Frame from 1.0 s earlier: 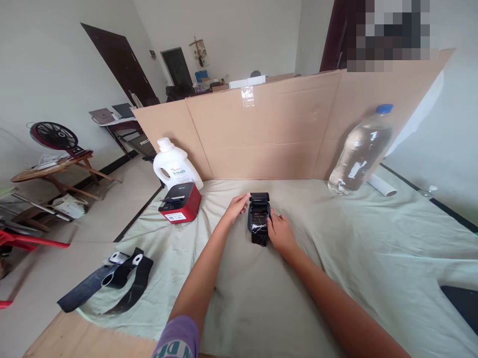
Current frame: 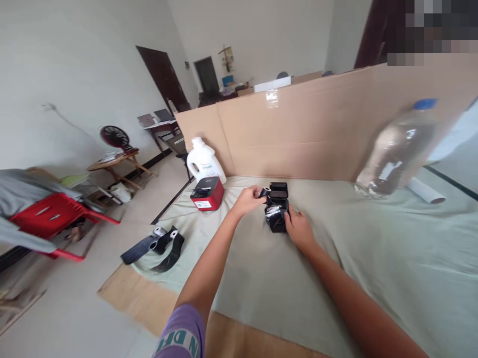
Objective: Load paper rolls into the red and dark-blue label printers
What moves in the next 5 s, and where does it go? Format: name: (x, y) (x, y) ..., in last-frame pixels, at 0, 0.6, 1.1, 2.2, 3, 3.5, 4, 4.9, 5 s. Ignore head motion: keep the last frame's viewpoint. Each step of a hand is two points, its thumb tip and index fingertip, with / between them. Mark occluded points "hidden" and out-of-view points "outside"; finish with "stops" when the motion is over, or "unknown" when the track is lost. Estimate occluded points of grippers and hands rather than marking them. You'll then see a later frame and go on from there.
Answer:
black paper roll with white core: (267, 197) (193, 229) (177, 231) (193, 237) stops
black paper roll with white core: (176, 237) (176, 237) hidden (169, 236) (275, 202) (275, 206) (277, 208) hidden hidden
left hand: (263, 200)/(262, 199) (198, 228)/(199, 227) (183, 232)/(177, 222) (175, 237)/(171, 229) (282, 217)/(270, 204) (279, 219)/(266, 204) (280, 221)/(271, 206) (279, 222)/(279, 222) (279, 223)/(279, 223)
right hand: (286, 214)/(289, 205) (285, 213)/(289, 205) (286, 213)/(289, 204) (285, 213)/(287, 204) (283, 199)/(276, 196) (280, 201)/(283, 193) (283, 201)/(283, 191) (277, 205)/(276, 197) (277, 205)/(278, 198)

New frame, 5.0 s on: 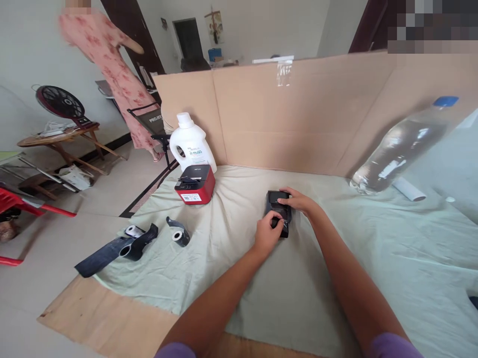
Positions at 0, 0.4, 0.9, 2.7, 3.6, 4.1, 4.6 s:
dark-blue label printer: (278, 206) (279, 206) (279, 206) (389, 220) stops
red label printer with black lid: (196, 185) (196, 185) (196, 185) (196, 185) (197, 183) (257, 183) (292, 213)
left hand: (283, 220)/(282, 220) (281, 222)/(281, 222) (276, 213)/(272, 200) (402, 248)/(399, 225) unknown
right hand: (278, 201)/(278, 192) (278, 199)/(284, 193) (283, 201)/(285, 196) (423, 209)/(410, 206) (189, 198)/(207, 174) (250, 204)/(272, 173) (292, 238)/(310, 204)

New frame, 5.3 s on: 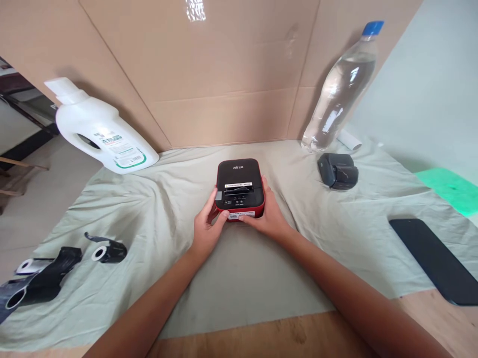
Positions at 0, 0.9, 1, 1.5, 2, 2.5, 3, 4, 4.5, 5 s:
red label printer with black lid: (240, 189) (239, 190) (239, 190) (237, 190) (236, 189) (227, 192) hidden (227, 188) (237, 185) (237, 185)
black paper roll with white core: (109, 253) (109, 253) (109, 253) (109, 253) (109, 253) (109, 253) (109, 253) (112, 246) (174, 204) (214, 201)
black paper roll with white core: hidden hidden hidden (239, 190) (241, 184) (235, 180) (119, 184) (120, 205) stops

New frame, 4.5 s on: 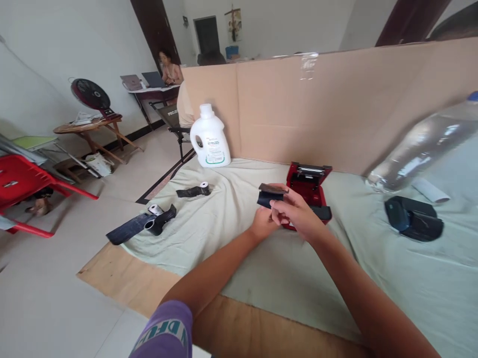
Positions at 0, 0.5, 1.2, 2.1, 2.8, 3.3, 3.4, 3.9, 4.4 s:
black paper roll with white core: (270, 197) (291, 205) (307, 197) (305, 202) hidden hidden hidden hidden hidden
black paper roll with white core: (202, 189) (202, 189) (202, 189) (202, 189) (202, 189) (202, 189) (202, 189) (202, 190) (178, 217)
left hand: (284, 212)/(284, 215) (289, 202)/(288, 192) (293, 205)/(301, 204) (297, 213)/(306, 209) (296, 222)/(313, 221) (295, 214)/(296, 194) (277, 197)/(278, 187) (204, 187)/(203, 184) (182, 212)/(178, 207)
right hand: (269, 202)/(266, 191) (299, 212)/(289, 185) (316, 195)/(307, 188) (311, 198)/(303, 191) (327, 193)/(325, 188) (323, 201)/(325, 186) stops

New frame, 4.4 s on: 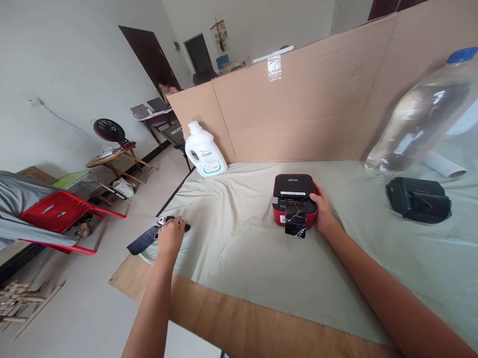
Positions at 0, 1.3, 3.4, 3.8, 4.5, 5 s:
dark-blue label printer: (418, 199) (418, 199) (413, 199) (312, 200) (278, 205) (282, 205)
red label printer with black lid: (294, 201) (295, 200) (209, 181) stops
left hand: (183, 221)/(181, 217) (277, 196)/(277, 189) (290, 254)/(292, 230) (290, 255)/(291, 231) (288, 256)/(290, 232) (270, 204)/(274, 203)
right hand: (310, 193)/(309, 180) (310, 195)/(309, 181) (400, 198)/(431, 187) (308, 205)/(328, 184) (276, 208)/(293, 191) (295, 209)/(295, 199)

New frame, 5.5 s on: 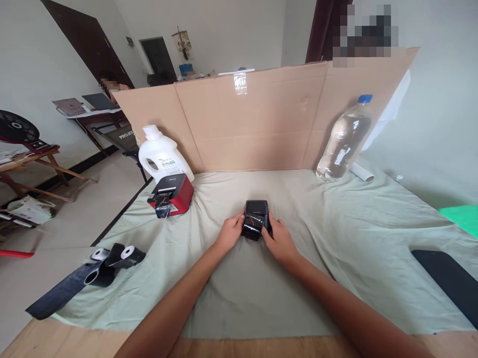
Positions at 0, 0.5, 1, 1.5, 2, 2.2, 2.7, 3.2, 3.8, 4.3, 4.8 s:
black paper roll with white core: hidden hidden hidden hidden (256, 209) (256, 209) (255, 203) (147, 233) (140, 242) (127, 253) (127, 253)
black paper roll with white core: (132, 256) (132, 256) (132, 256) (132, 256) (132, 256) (132, 256) (132, 256) (132, 256) (132, 256) (119, 248) (228, 214)
left hand: (244, 215)/(250, 211) (238, 224)/(246, 214) (239, 223)/(246, 214) (243, 220)/(246, 211) (246, 222)/(246, 211) (246, 222)/(246, 212) (246, 222)/(245, 211) (247, 225)/(246, 210) (247, 223)/(247, 209) (246, 221)/(245, 209) (244, 221)/(245, 214)
right hand: (264, 227)/(265, 210) (261, 234)/(265, 211) (262, 233)/(265, 211) (269, 226)/(263, 208) (267, 197)/(262, 191) (259, 204)/(257, 202) (258, 202)/(258, 199) (141, 236)/(144, 231) (130, 247)/(126, 239) (119, 252)/(117, 247) (229, 214)/(223, 208)

